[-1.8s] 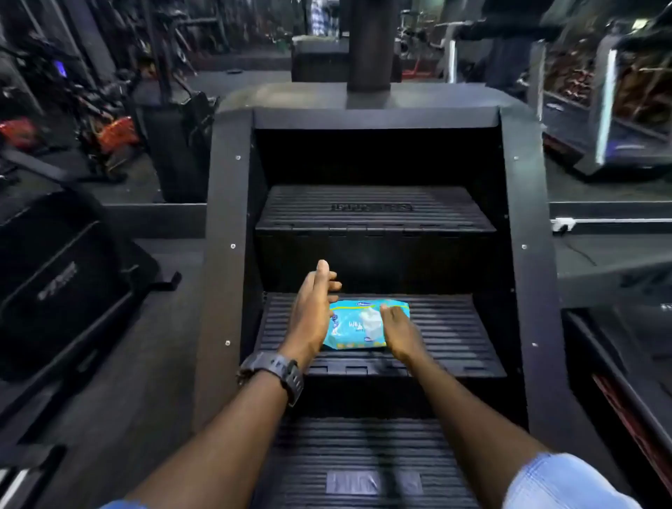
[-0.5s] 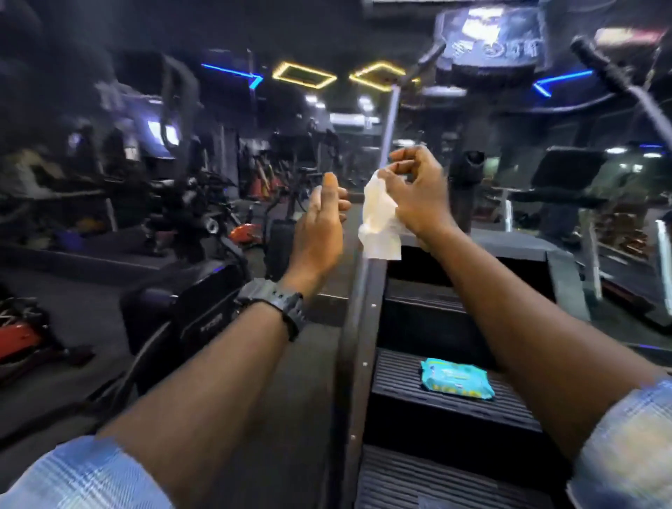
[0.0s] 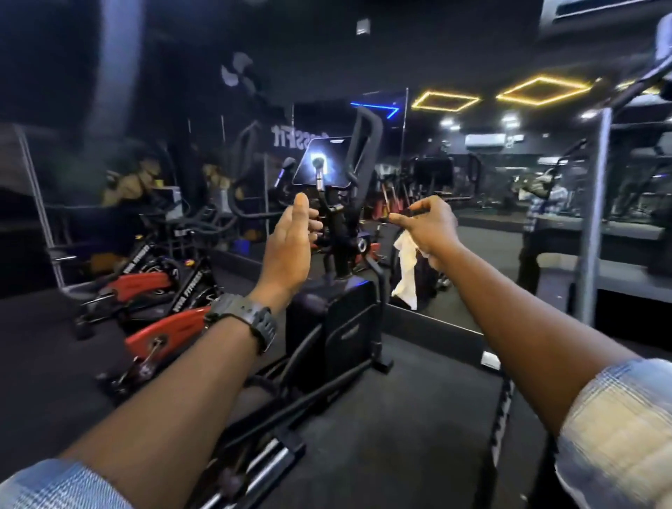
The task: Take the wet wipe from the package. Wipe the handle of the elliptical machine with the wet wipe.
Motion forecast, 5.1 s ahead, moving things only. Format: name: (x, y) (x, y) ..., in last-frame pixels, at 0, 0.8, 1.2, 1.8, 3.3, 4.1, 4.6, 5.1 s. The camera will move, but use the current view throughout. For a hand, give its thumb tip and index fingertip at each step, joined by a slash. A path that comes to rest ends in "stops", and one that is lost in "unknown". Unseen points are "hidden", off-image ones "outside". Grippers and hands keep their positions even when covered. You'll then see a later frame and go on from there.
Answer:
white wet wipe: (406, 264) (356, 204) (359, 185) (362, 158) (375, 136) (354, 115) (350, 106) (352, 125)
left hand: (300, 195)/(324, 216) (316, 171)/(330, 184) (334, 162)/(344, 171) (346, 157)/(350, 159) (358, 130)/(360, 124) (353, 126)/(353, 117) (351, 126)/(353, 119) (356, 133)/(355, 123)
right hand: (388, 211)/(410, 209) (356, 193)/(359, 176) (362, 170)/(361, 166) (359, 164)/(364, 153) (367, 145)/(368, 147) (357, 129)/(355, 123) (354, 120)/(353, 116) (353, 126)/(351, 120)

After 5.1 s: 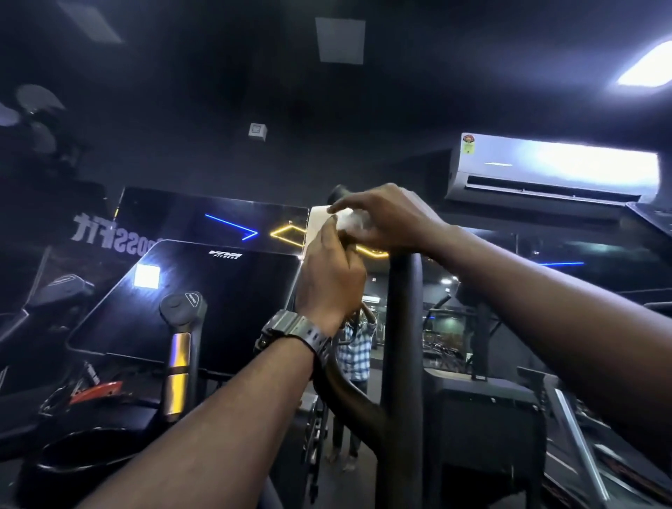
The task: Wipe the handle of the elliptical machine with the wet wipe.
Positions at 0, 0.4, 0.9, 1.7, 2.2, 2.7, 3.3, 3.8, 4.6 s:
white wet wipe: (336, 222) (322, 232) (304, 269) (354, 268) (360, 295) (350, 321) (327, 339) (362, 368) (439, 445)
left hand: (347, 244)/(343, 217) (331, 262)/(344, 270) (265, 281)/(321, 312) (268, 258)/(318, 313) (299, 238)/(349, 298) (283, 237)/(333, 280) (302, 245)/(335, 289) (326, 277)/(340, 323) (343, 343)/(349, 334)
right hand: (342, 225)/(332, 207) (326, 249)/(321, 250) (311, 284)/(307, 283) (329, 271)/(345, 257) (339, 313)/(326, 287) (334, 371)/(333, 309) (319, 402)/(313, 346) (330, 420)/(360, 354) (405, 408)/(370, 435)

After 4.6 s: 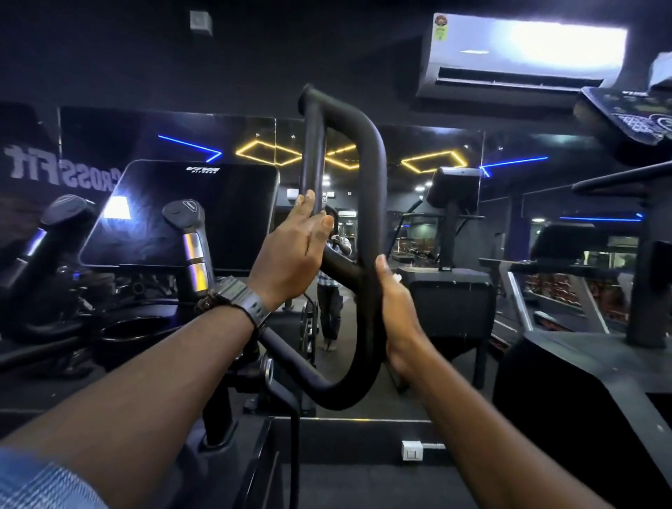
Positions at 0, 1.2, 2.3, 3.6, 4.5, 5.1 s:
white wet wipe: (397, 278) (387, 294) (372, 350) (355, 251) (360, 246) (363, 225)
left hand: (326, 218)/(329, 215) (354, 247)/(345, 276) (331, 265)/(343, 260) (326, 236)/(331, 241) (332, 233)/(328, 251) (330, 228)/(328, 251)
right hand: (373, 257)/(351, 282) (374, 337)/(369, 292) (349, 440)/(329, 400) (364, 251)/(345, 242) (378, 246)/(359, 229) (383, 240)/(374, 237)

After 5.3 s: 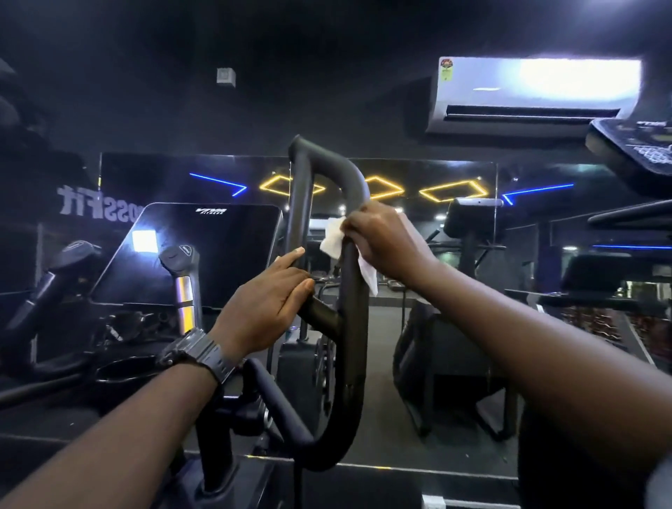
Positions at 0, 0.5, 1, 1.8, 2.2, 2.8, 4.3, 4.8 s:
white wet wipe: (349, 248) (348, 201) (341, 148) (298, 136) (289, 145) (294, 155) (323, 288) (293, 280)
left hand: (306, 277)/(313, 292) (306, 262)/(313, 264) (305, 208)/(302, 165) (304, 207)/(304, 190) (297, 212)/(302, 195) (270, 153)/(283, 144) (293, 225)/(315, 203) (285, 239)/(309, 223)
right hand: (352, 230)/(347, 230) (354, 187)/(352, 187) (347, 150)/(348, 155) (293, 137)/(296, 135) (291, 135)/(291, 139) (290, 199)/(290, 183) (320, 316)/(323, 292) (272, 290)/(280, 283)

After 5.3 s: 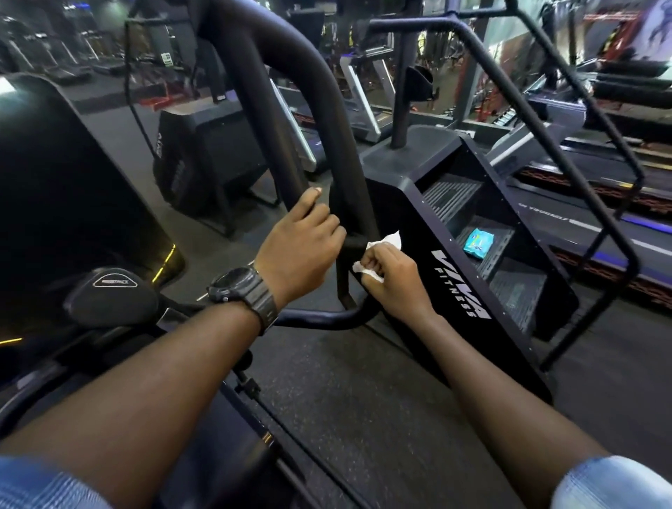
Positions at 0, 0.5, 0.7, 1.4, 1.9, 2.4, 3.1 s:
white wet wipe: (378, 256) (383, 258) (387, 279) (379, 274) (374, 270) (419, 280) (395, 298)
left hand: (325, 243)/(328, 239) (321, 240)/(341, 231) (323, 238)/(340, 229) (328, 241)/(340, 230) (323, 246)/(338, 230) (348, 286)/(357, 251) (335, 333)/(331, 309)
right hand: (366, 271)/(368, 267) (375, 274)/(376, 266) (375, 302)/(381, 298) (375, 268)/(385, 261) (369, 266)/(372, 268) (385, 262)/(381, 258) (383, 301)/(392, 280)

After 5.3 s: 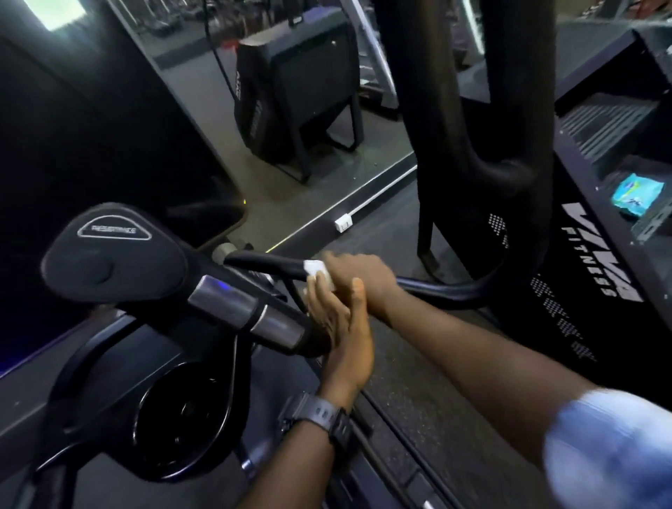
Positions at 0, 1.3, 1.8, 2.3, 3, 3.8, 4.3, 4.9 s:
white wet wipe: (317, 272) (399, 288) (418, 292) (438, 295) (568, 206) (478, 68) (418, 81) (447, 193)
left hand: (363, 274)/(319, 266) (337, 341)/(318, 308) unknown
right hand: (335, 274)/(337, 266) (397, 298)/(401, 270) unknown

